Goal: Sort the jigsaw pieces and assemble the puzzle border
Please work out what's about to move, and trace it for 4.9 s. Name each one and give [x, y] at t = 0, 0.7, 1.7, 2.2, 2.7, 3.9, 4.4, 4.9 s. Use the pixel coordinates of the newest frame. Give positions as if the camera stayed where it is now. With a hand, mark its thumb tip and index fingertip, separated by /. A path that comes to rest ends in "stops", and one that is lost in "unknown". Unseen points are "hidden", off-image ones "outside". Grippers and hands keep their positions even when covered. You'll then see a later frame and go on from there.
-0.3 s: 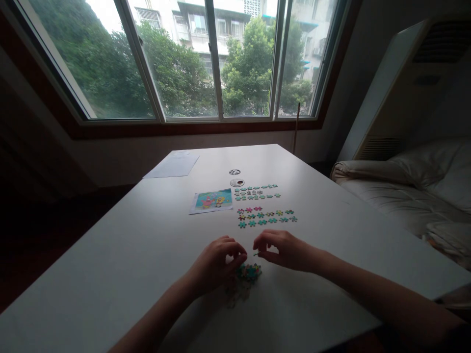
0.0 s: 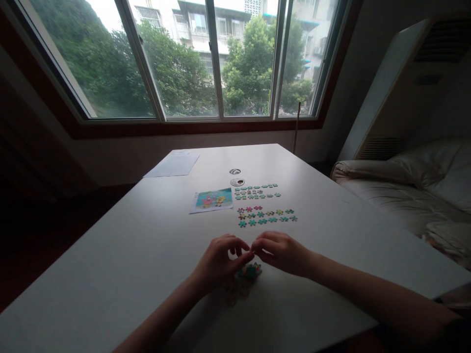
teal and white jigsaw piece: [252, 251] [248, 246] [283, 183] [282, 189] [282, 190] [267, 190] stops
green multicoloured jigsaw piece: hidden hidden hidden hidden hidden hidden [252, 259] [248, 246]
left hand: [252, 254]/[249, 254] [246, 250]/[247, 244] [229, 240]/[231, 243] [226, 238]/[227, 243] [226, 239]/[227, 244] [226, 242]/[228, 247] [238, 248]/[240, 252] [247, 250]/[247, 256]
right hand: [258, 253]/[253, 254] [256, 252]/[253, 243] [284, 185]/[287, 185] [281, 191]/[285, 191] [281, 192]/[284, 193] [260, 278]/[248, 263] [260, 263]/[258, 256] [254, 249]/[252, 244]

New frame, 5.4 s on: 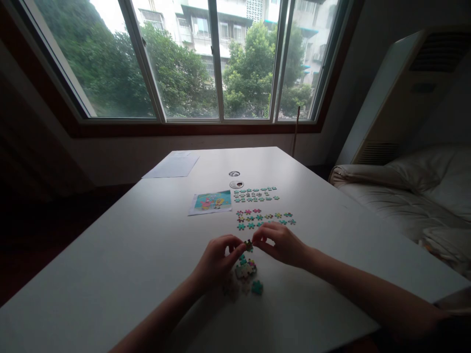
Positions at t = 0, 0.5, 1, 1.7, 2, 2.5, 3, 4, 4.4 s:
green multicoloured jigsaw piece: [249, 245] [263, 214] [279, 189] [274, 191] stops
teal jigsaw piece: [248, 245] [248, 245] [248, 245] [248, 245] [248, 245] [248, 245] [251, 246] [250, 242] [265, 213]
left hand: [245, 246]/[245, 253] [234, 246]/[234, 252] [234, 245]/[235, 252] [234, 244]/[235, 251] [233, 244]/[235, 251] [233, 246]/[235, 252] [241, 256]/[246, 255] [247, 246]/[245, 253] [235, 248]/[237, 253]
right hand: [256, 244]/[255, 244] [271, 216]/[270, 216] [279, 190]/[279, 190] [274, 191]/[273, 191] [273, 190]/[273, 191] [269, 196]/[268, 196] [257, 251]/[247, 243] [258, 240]/[256, 241] [272, 214]/[271, 214]

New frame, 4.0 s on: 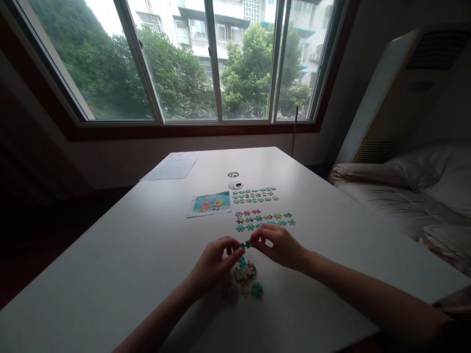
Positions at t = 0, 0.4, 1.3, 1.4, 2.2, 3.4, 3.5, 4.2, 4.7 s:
teal jigsaw piece: [246, 245] [261, 214] [273, 205] [275, 208] [298, 221] stops
dark green patterned jigsaw piece: hidden hidden hidden hidden hidden [248, 265] [248, 264] [246, 257] [247, 252]
left hand: [243, 249]/[241, 256] [232, 251]/[234, 256] [229, 251]/[232, 255] [230, 250]/[232, 255] [233, 253]/[236, 257] [242, 272]/[243, 265] [241, 271]/[243, 265] [240, 265]/[244, 261] [246, 258]/[246, 260]
right hand: [254, 243]/[252, 244] [269, 216]/[268, 216] [278, 205]/[278, 205] [280, 209]/[280, 209] [303, 221]/[302, 220] [256, 266]/[252, 258] [255, 270]/[252, 257] [254, 256]/[254, 254] [251, 251]/[250, 247]

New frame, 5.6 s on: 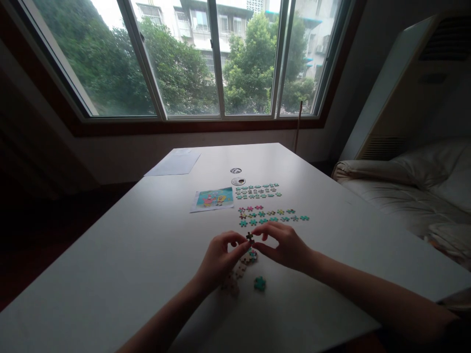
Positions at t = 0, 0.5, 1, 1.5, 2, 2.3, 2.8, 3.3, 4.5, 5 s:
dark green patterned jigsaw piece: [250, 237] [263, 214] [281, 187] stops
teal edge jigsaw piece: hidden [246, 246] [246, 246] [246, 246] [251, 251] [254, 254] [251, 249] [250, 243] [262, 219] [283, 181]
left hand: [251, 242]/[250, 247] [246, 254]/[247, 249] [235, 241]/[247, 236] [235, 239]/[239, 241] [244, 258]/[240, 252] [247, 258]/[250, 251] [247, 252]/[248, 253] [247, 246]/[246, 251] [239, 243]/[238, 249] [240, 240]/[240, 245]
right hand: [256, 247]/[254, 237] [268, 223]/[267, 214] [282, 189]/[282, 187] [270, 196]/[267, 194] [259, 255]/[254, 249] [261, 255]/[259, 251] [258, 252]/[256, 245] [255, 241]/[256, 235] [270, 220]/[267, 220] [287, 180]/[286, 181]

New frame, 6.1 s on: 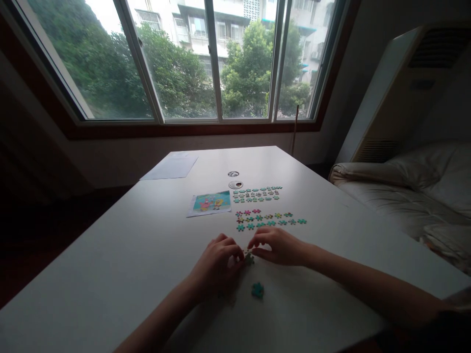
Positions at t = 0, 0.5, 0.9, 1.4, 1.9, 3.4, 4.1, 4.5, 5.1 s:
green jigsaw piece: [248, 255] [248, 254] [250, 256] [245, 245] [250, 238] [282, 191] stops
green and yellow jigsaw piece: hidden hidden [251, 273] [251, 273] [251, 273] [249, 269] [248, 245] [251, 238] [261, 222]
left hand: [243, 261]/[244, 263] [241, 259]/[244, 261] [245, 261]/[247, 258] [242, 247]/[241, 252] [245, 257]/[246, 257] [247, 268]/[253, 270] [244, 246]/[243, 254] [239, 246]/[240, 253] [228, 245]/[229, 249]
right hand: [255, 252]/[250, 251] [256, 256]/[248, 252] [254, 256]/[247, 241] [254, 242]/[252, 238] [258, 236]/[257, 237] [285, 191]/[285, 192] [253, 252]/[248, 243] [259, 242]/[254, 235] [268, 227]/[264, 220]

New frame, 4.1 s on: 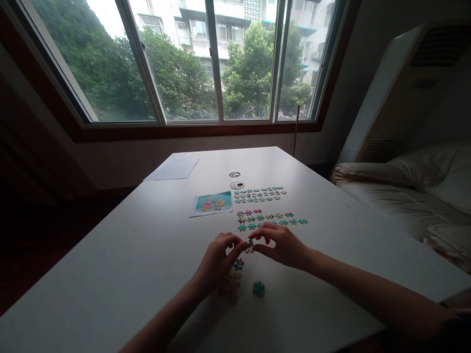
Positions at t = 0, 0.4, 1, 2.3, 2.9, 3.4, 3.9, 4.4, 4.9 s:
green and yellow jigsaw piece: [249, 242] [253, 236] [262, 220] [287, 189] [290, 193] stops
pink and teal jigsaw piece: [249, 250] [249, 250] [249, 250] [249, 250] [249, 249] [248, 249] [246, 242] [256, 224] [269, 210]
left hand: [246, 244]/[245, 251] [241, 243]/[242, 250] [230, 243]/[231, 247] [228, 243]/[230, 249] [238, 248]/[242, 252] [244, 249]/[244, 255] [240, 243]/[241, 249] [227, 243]/[228, 247] [237, 263]/[242, 265]
right hand: [255, 250]/[250, 240] [260, 239]/[256, 233] [269, 225]/[265, 219] [287, 193]/[285, 190] [254, 249]/[252, 249] [252, 247]/[248, 246] [254, 245]/[252, 244] [265, 226]/[263, 226] [271, 210]/[271, 210]

